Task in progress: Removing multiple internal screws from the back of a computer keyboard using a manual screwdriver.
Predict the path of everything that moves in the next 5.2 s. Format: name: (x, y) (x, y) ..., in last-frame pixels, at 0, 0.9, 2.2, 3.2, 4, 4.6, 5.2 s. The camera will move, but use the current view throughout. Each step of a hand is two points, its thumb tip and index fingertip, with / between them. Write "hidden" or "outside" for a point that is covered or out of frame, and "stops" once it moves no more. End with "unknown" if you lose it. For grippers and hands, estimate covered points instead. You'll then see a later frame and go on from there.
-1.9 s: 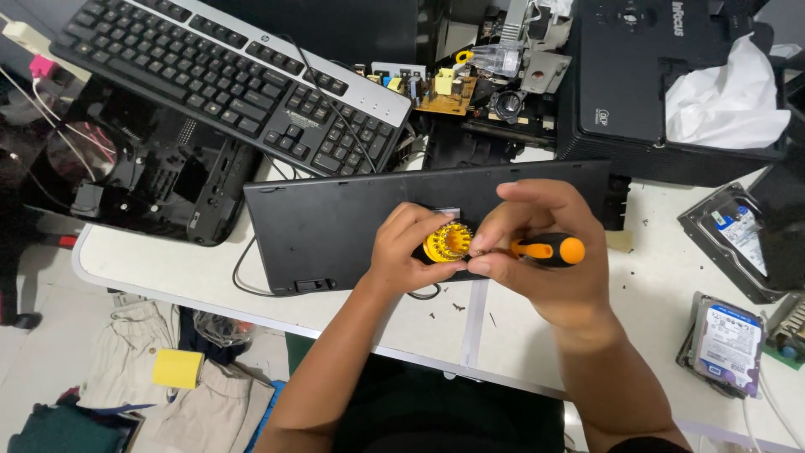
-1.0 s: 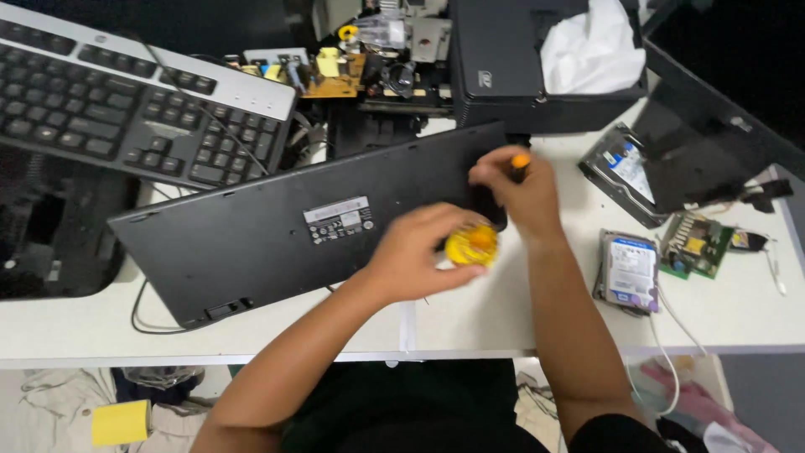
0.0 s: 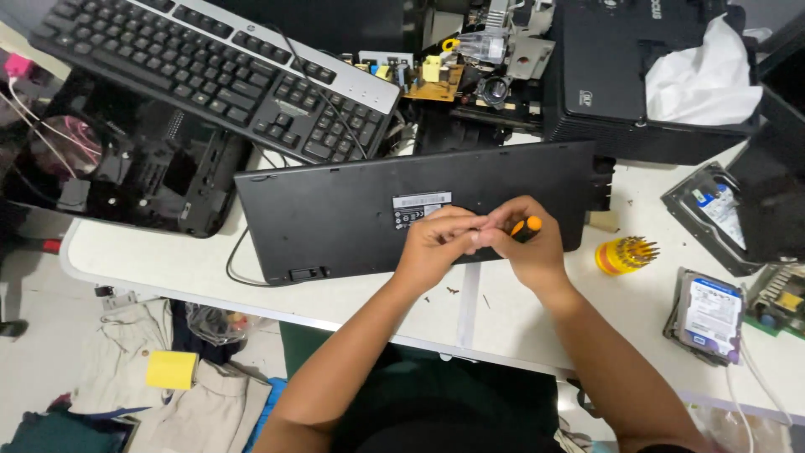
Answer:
black upside-down keyboard: (415, 214) (415, 214) (415, 214) (404, 211) (410, 212) (410, 215) (391, 216)
orange and black screwdriver: (525, 229) (491, 230) (494, 233) (586, 184) (512, 193) (506, 144) (496, 184)
metal screwdriver bit: hidden (440, 202) (454, 221) (550, 151) (480, 161) hidden hidden
left hand: (479, 236)/(482, 214) (440, 206)/(442, 188) (456, 224)/(455, 213) (426, 181)/(425, 174) (443, 185)/(427, 147) (442, 184)/(426, 150) (445, 175)/(404, 159)
right hand: (481, 230)/(496, 218) (488, 244)/(480, 225) (486, 236)/(481, 225) (566, 184)/(581, 178) (497, 193)/(508, 185) (487, 152)/(501, 126) (487, 201)/(492, 176)

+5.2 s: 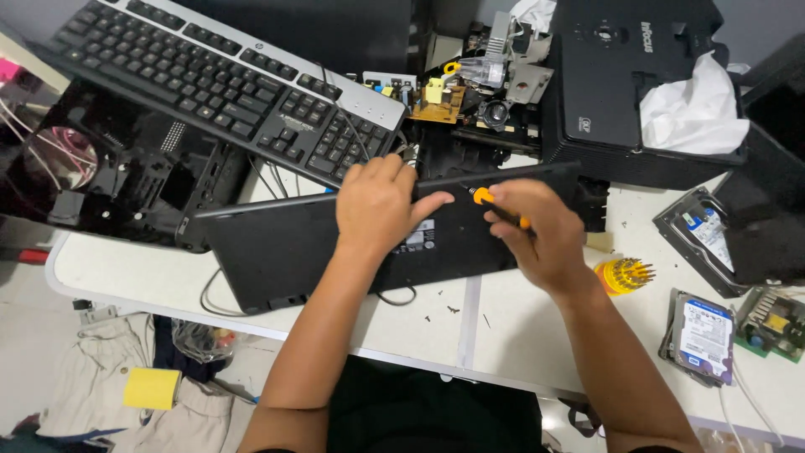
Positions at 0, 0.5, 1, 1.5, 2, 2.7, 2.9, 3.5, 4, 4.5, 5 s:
black upside-down keyboard: (392, 237) (381, 224) stops
orange and black screwdriver: (501, 209) (478, 191) (473, 189) (476, 193) (470, 187) (482, 184) (478, 185) (459, 185) (471, 179) stops
left hand: (448, 197)/(407, 180) (433, 184)/(394, 171) (431, 185)/(394, 171) (432, 186)/(395, 170) (430, 185)/(394, 171) (432, 186)/(394, 170) (431, 186)/(394, 170) (431, 185)/(394, 170) (429, 186)/(393, 170) (429, 186)/(394, 170) (418, 174)/(400, 167)
right hand: (491, 226)/(496, 201) (461, 196)/(468, 186) (459, 193)/(462, 189) (465, 194)/(471, 188) (462, 197)/(464, 175) (473, 199)/(481, 166) (468, 201)/(485, 184) (460, 217)/(455, 210) (472, 192)/(477, 168) (475, 191)/(480, 181) (478, 184)/(479, 173)

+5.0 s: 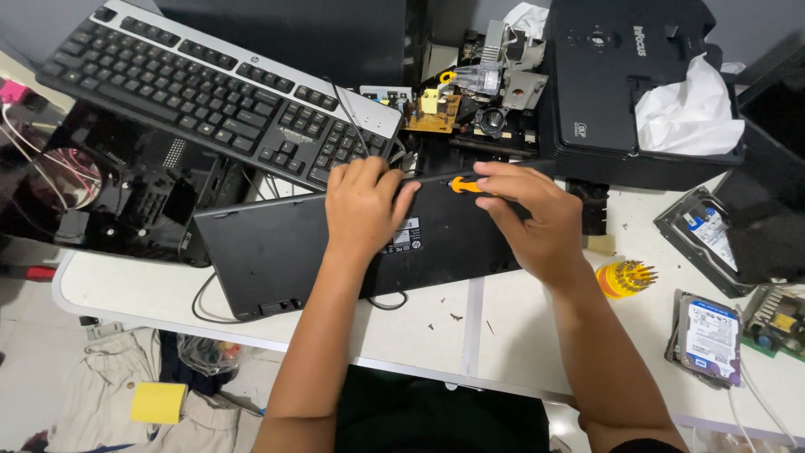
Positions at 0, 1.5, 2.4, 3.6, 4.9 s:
black upside-down keyboard: (381, 238) (384, 261) stops
orange and black screwdriver: (470, 186) (518, 219) (489, 248) (465, 262) (458, 238)
metal screwdriver bit: hidden (471, 235) (449, 243) (443, 236) (443, 235)
left hand: (418, 185)/(400, 178) (465, 303)/(458, 295) (453, 266)/(445, 248) (449, 263)/(445, 246) (434, 227)/(420, 189)
right hand: (478, 194)/(477, 183) (541, 216)/(548, 196) (505, 256)/(513, 236) (449, 277)/(455, 254) (468, 247)/(471, 240)

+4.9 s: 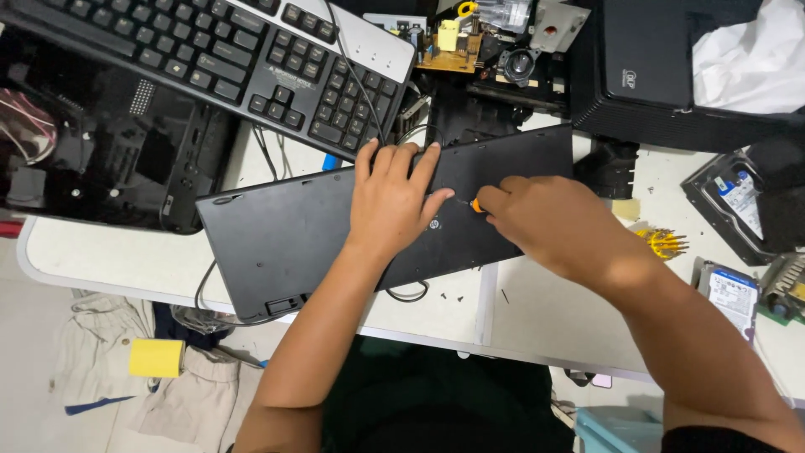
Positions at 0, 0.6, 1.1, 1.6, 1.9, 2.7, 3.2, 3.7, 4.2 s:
black upside-down keyboard: (392, 221) (391, 223) (392, 220) (394, 217) (395, 217) (393, 220) (394, 219) (401, 228) (406, 232)
orange and black screwdriver: (481, 205) (494, 200) (506, 195) (487, 207) (493, 219) (492, 211) (502, 203) (535, 183) (547, 169)
metal screwdriver bit: (463, 201) hidden hidden hidden hidden hidden (467, 204) (483, 197) (494, 191)
left hand: (450, 190)/(436, 146) (459, 193)/(463, 159) (490, 204)/(501, 193) (468, 217)/(487, 178) (473, 209)/(488, 197) (482, 215)/(478, 201) (455, 226)/(445, 156) (478, 214)/(468, 211) (477, 283)/(471, 277)
right hand: (493, 215)/(494, 207) (466, 207)/(473, 181) (488, 190)/(497, 176) (486, 219)/(485, 202) (474, 243)/(485, 225) (511, 235)/(497, 214) (505, 211)/(518, 197) (556, 187)/(569, 166) (574, 165)/(585, 146)

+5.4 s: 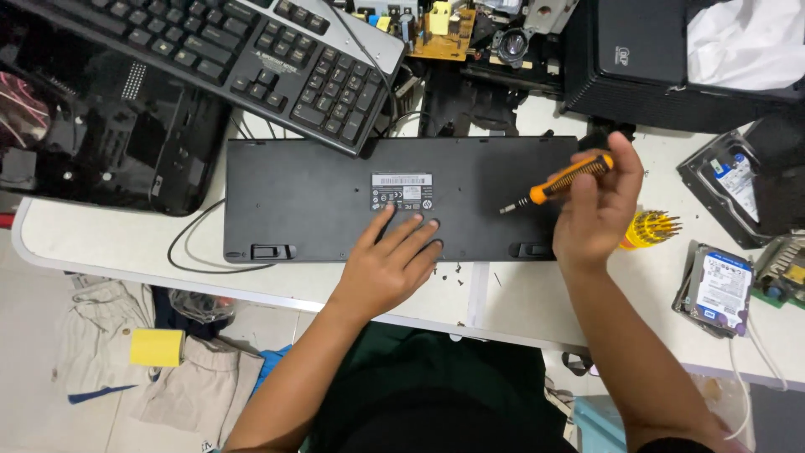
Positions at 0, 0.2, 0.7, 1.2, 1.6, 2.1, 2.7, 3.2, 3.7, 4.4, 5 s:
black upside-down keyboard: (400, 200) (399, 195) (398, 190) (389, 178) (388, 176) (394, 174) (394, 176) (392, 175) (393, 173) (391, 174) (386, 173)
orange and black screwdriver: (569, 179) (618, 214) (593, 216) (552, 175) (593, 136) (589, 151) (578, 164) (575, 175) (571, 182) (561, 171) (555, 172)
metal screwdriver bit: (506, 210) (511, 212) (523, 218) (537, 224) (540, 198) (546, 164) hidden hidden hidden hidden hidden
left hand: (437, 258)/(439, 247) (436, 254)/(430, 247) (425, 251)/(441, 232) (427, 234)/(441, 219) (471, 232)/(464, 179) (476, 221)/(468, 169) stops
right hand: (591, 173)/(620, 143) (640, 189)/(634, 163) (610, 186)/(594, 166) (555, 152)/(568, 121) (594, 134)/(626, 104) (597, 151)/(620, 122) (575, 169)/(586, 138) (578, 181)/(570, 157) (570, 185)/(550, 176) (548, 179)/(556, 163) (552, 189)/(552, 191)

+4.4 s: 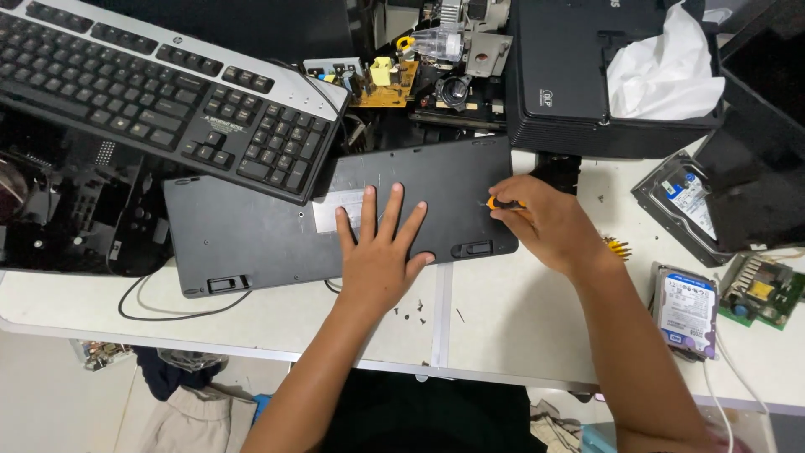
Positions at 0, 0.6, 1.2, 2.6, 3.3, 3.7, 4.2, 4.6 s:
left hand: (431, 255)/(422, 206) (431, 256)/(423, 207) (430, 256)/(423, 207) (454, 251)/(447, 207) stops
right hand: (494, 212)/(501, 196) (499, 222)/(498, 224) (504, 220)/(511, 198) (526, 213)/(530, 197) (515, 218)/(525, 207) (519, 217)/(536, 202) (528, 212)/(542, 202) (517, 217)/(540, 198)

